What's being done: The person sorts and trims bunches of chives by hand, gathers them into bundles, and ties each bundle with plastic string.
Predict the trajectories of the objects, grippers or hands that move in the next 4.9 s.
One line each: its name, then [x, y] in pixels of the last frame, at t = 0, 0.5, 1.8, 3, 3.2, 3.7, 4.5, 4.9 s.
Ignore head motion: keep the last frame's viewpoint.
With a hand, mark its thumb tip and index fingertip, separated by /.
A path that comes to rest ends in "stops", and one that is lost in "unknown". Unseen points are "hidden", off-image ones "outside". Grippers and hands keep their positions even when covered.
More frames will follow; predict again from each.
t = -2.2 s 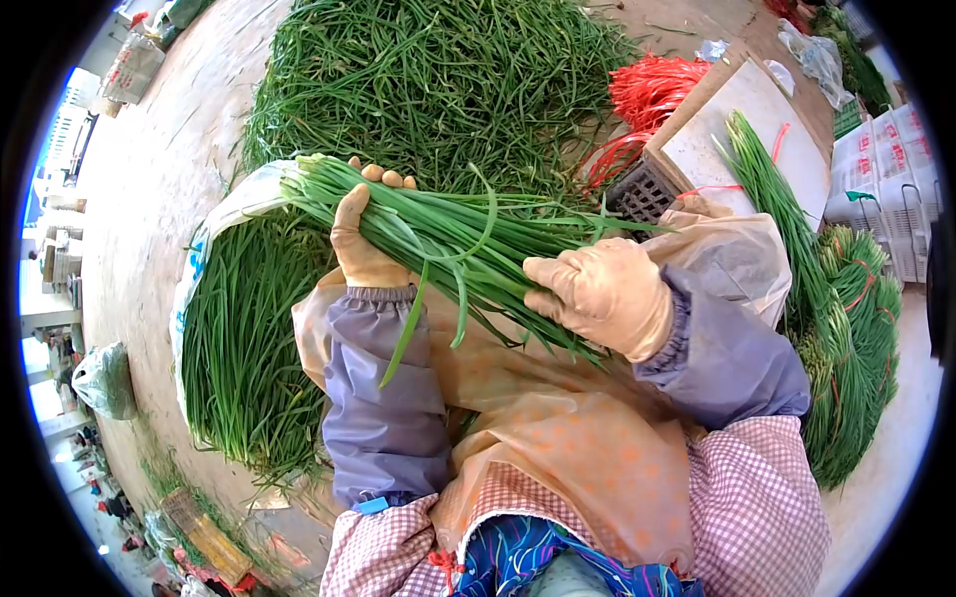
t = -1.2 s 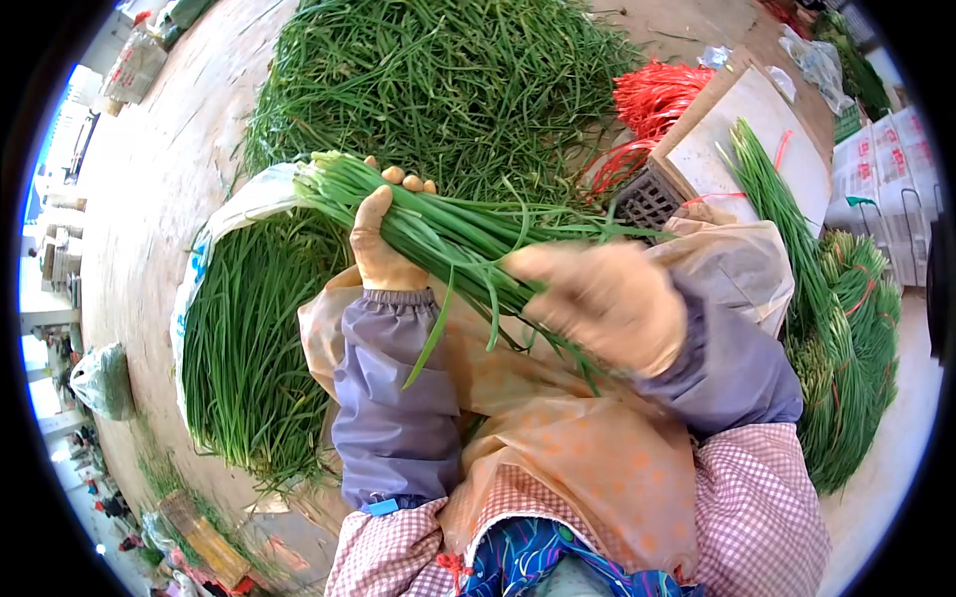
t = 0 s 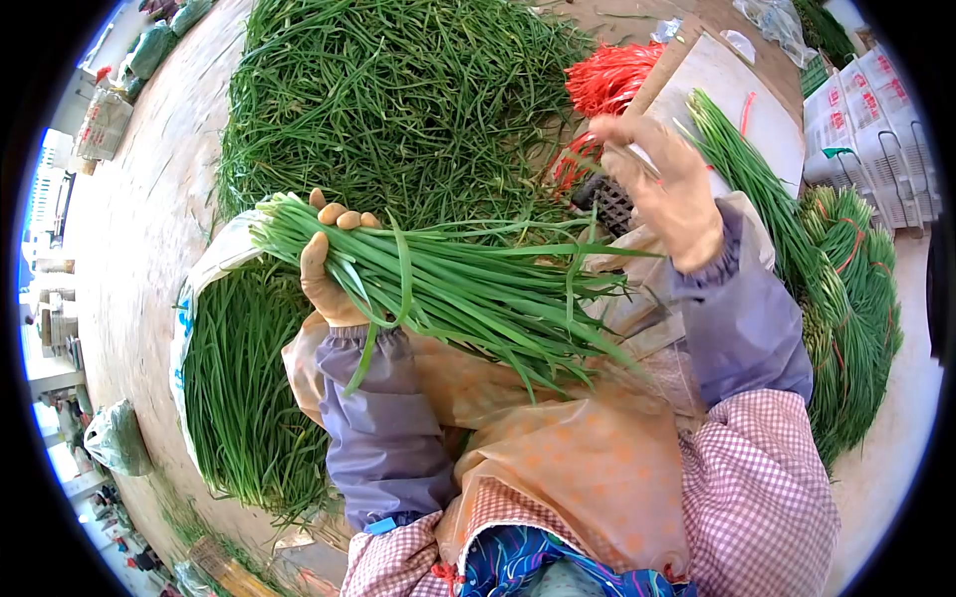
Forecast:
bunch of green chives: [426, 281] [413, 283] [486, 191] hidden hidden hidden hidden hidden
bunch of green chives: hidden hidden hidden hidden hidden [246, 462] [215, 464] [223, 468]
left hand: [319, 239]/[320, 194] [277, 257]/[280, 206] [580, 175]/[547, 117] [288, 429]/[281, 402] [256, 516]/[250, 510] [268, 504]/[258, 496] [254, 486]/[234, 492] [236, 471]/[218, 479]
right hand: [604, 165]/[597, 144] [630, 339]/[626, 341] [551, 291]/[574, 129] [399, 264]/[359, 232] [259, 432]/[223, 429] [254, 449]/[232, 474] [229, 452]/[195, 450] [247, 457]/[194, 461]

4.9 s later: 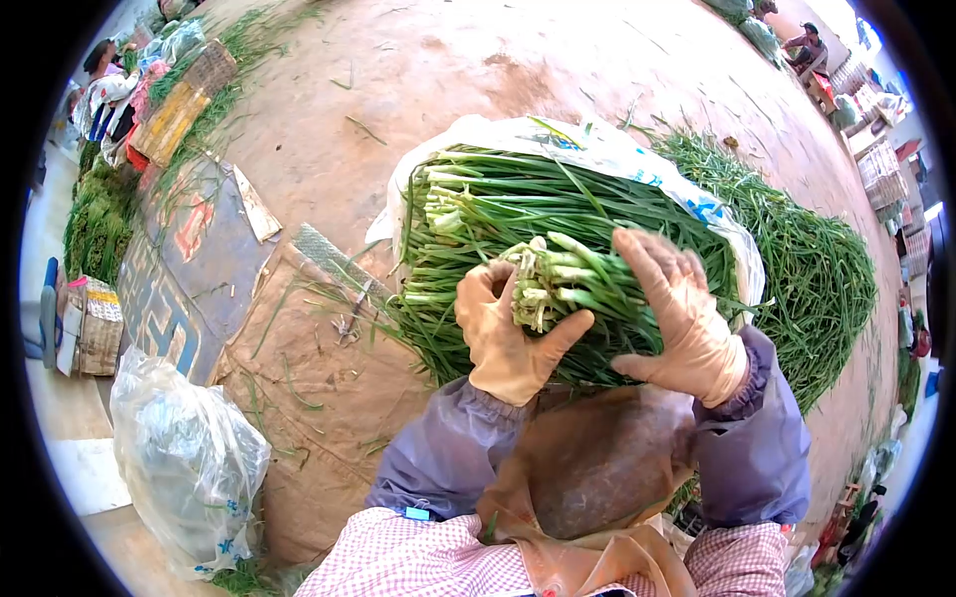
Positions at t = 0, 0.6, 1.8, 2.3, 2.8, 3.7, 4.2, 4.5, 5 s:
bunch of green chives: [590, 291] [637, 287] [718, 538] [734, 534] [714, 492] [692, 485] [685, 501] [685, 502] [679, 498]
left hand: [593, 325]/[539, 250] [483, 242]/[509, 202] [745, 527]/[736, 496] [700, 591]/[710, 561] [656, 535]/[687, 480] [629, 532]/[682, 474] [622, 534]/[685, 486] [621, 532]/[682, 485] [621, 533]/[676, 481]
right hand: [622, 355]/[615, 236] [601, 293]/[633, 246] [806, 503]/[812, 481] [788, 495]/[786, 460] [739, 506]/[755, 466] [785, 493]/[778, 495] [733, 484]/[742, 470] [774, 473]/[776, 468] [760, 519]/[761, 508]

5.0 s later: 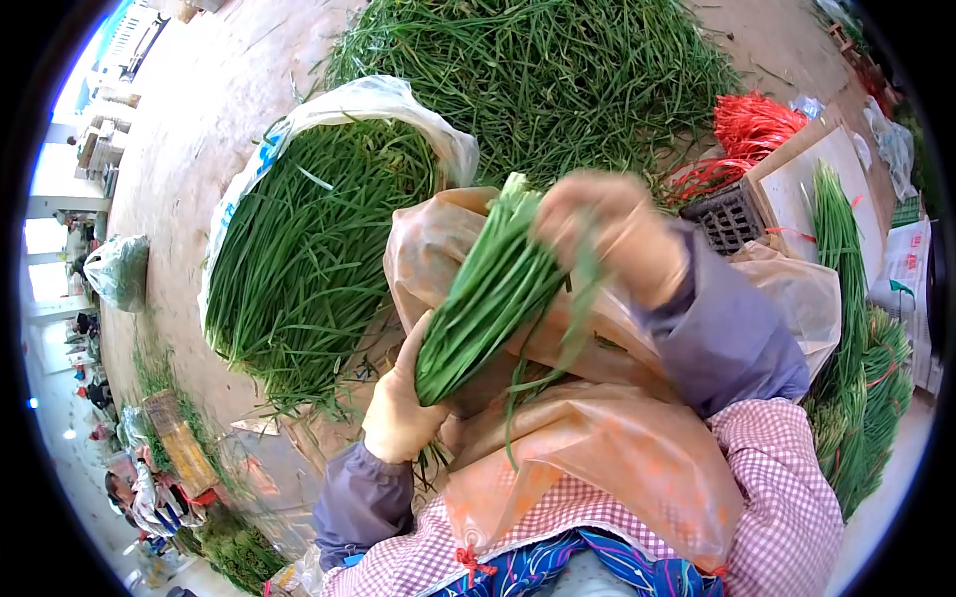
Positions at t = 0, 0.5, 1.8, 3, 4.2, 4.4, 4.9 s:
bunch of green chives: [481, 306] [449, 296] [432, 288] [429, 288] [438, 283] [448, 280] [461, 274]
left hand: [448, 394]/[424, 314] [456, 416]/[448, 346] [427, 414]/[441, 385] [427, 409]/[445, 376] [434, 411]/[451, 371] [437, 409]/[453, 375] [449, 404]/[459, 377]
right hand: [558, 232]/[543, 221] [548, 281]/[531, 230] [525, 226]/[510, 224] [498, 181]/[494, 174] [512, 169]/[502, 164] [594, 122]/[589, 114] [512, 253]/[495, 207]

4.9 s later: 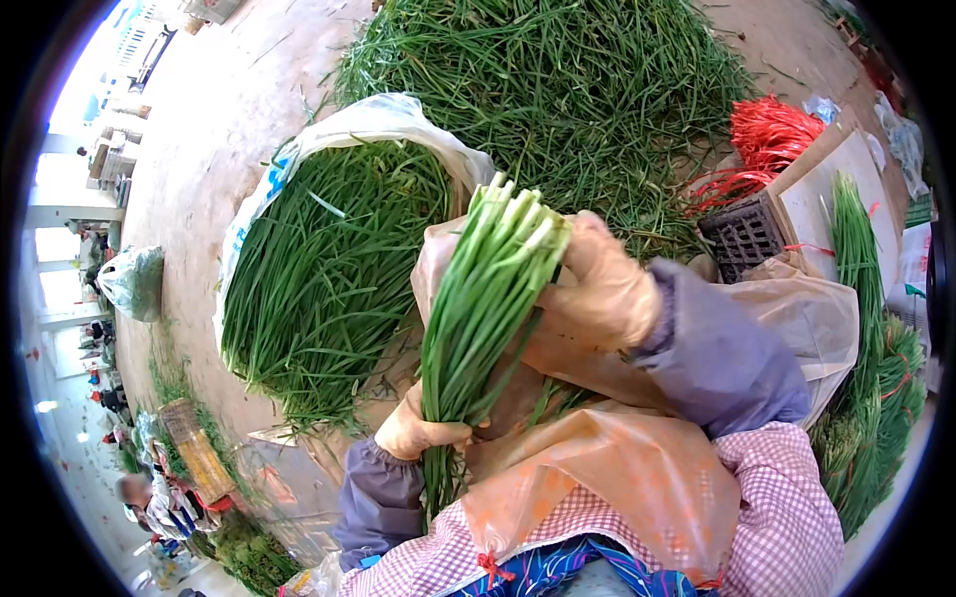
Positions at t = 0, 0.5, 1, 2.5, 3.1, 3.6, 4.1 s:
bunch of green chives: [478, 306] [496, 323] [501, 322] [592, 193] [707, 194] [922, 314] [852, 264]
left hand: [467, 436]/[476, 408] [474, 437]/[473, 379] [477, 430]/[464, 358] [545, 343]/[515, 237] [654, 325]/[651, 223] [709, 346]/[711, 299] [841, 234]/[820, 206]
right hand: [529, 290]/[511, 240] [625, 176]/[626, 166] [569, 263]/[575, 247] [559, 328]/[543, 314] [677, 239]/[666, 187] [911, 324]/[914, 307] [855, 294]/[880, 258]

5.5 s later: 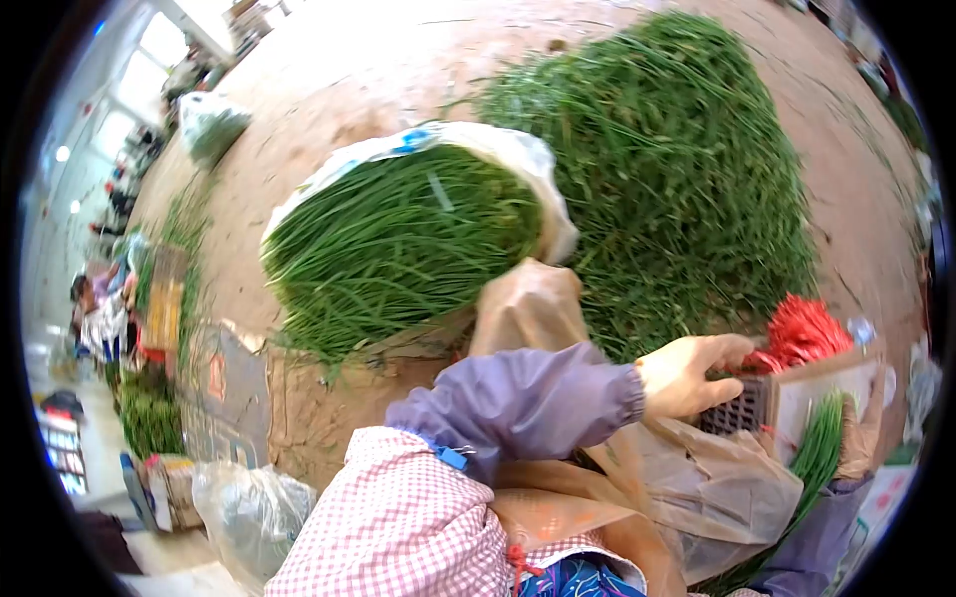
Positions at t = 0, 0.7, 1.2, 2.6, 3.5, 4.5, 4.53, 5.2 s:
bunch of green chives: hidden hidden [318, 268] [482, 306] [603, 391] [551, 366] [547, 364] [527, 373]
left hand: [735, 389]/[745, 345] [261, 319]/[256, 303] [278, 311]/[271, 285] [229, 216]/[310, 111] [586, 388]/[616, 402] [500, 426]/[524, 404] [495, 427]/[521, 405] [483, 441]/[493, 431]
right hand: [840, 403]/[870, 370] [319, 273]/[297, 252] [335, 270]/[312, 253] [640, 165]/[607, 152] [717, 287]/[680, 266] [724, 301]/[705, 290] [737, 296]/[720, 282] [673, 305]/[673, 300]

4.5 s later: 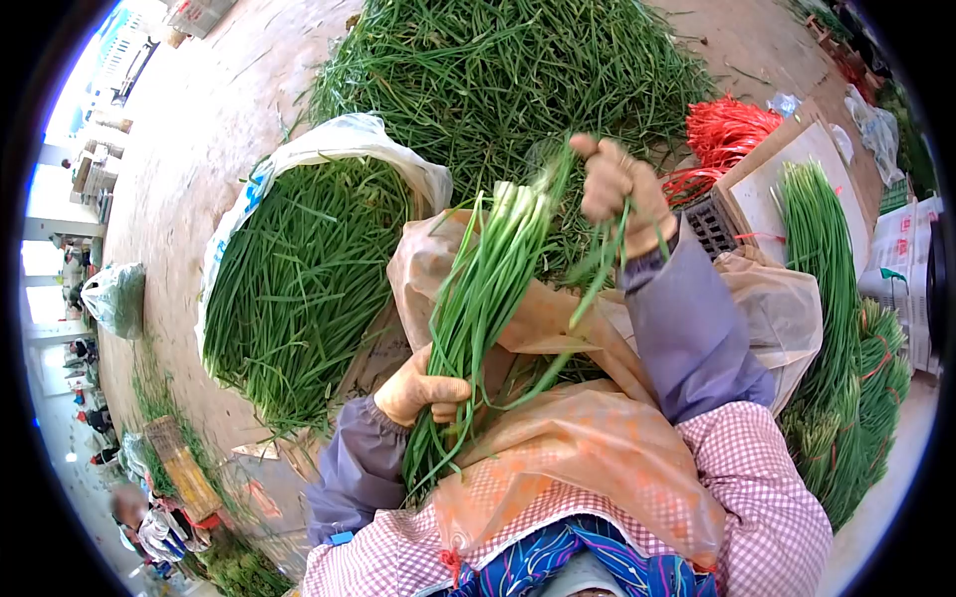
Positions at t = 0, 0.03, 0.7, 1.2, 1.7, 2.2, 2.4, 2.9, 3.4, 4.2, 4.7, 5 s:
bunch of green chives: [478, 306] [474, 307] [463, 326] [479, 332] [484, 331] [461, 341] [453, 337] [436, 352] [438, 362] [457, 328] [461, 324] [468, 323]
left hand: [464, 392]/[481, 356] [461, 396]/[479, 358] [462, 414]/[469, 399] [477, 418]/[478, 362] [470, 422]/[479, 377] [463, 404]/[477, 382] [427, 390]/[464, 387] [387, 371]/[468, 352] [395, 382]/[467, 357] [443, 401]/[462, 386] [461, 401]/[461, 405] [466, 404]/[467, 402]
right hand: [612, 140]/[584, 140] [624, 127]/[597, 124] [569, 175]/[567, 171] [541, 215]/[538, 205] [530, 185]/[528, 187] [494, 291]/[456, 276] [470, 226]/[463, 221] [478, 389]/[402, 365] [467, 387]/[409, 384] [677, 59]/[659, 64] [526, 245]/[523, 240] [565, 215]/[565, 219]

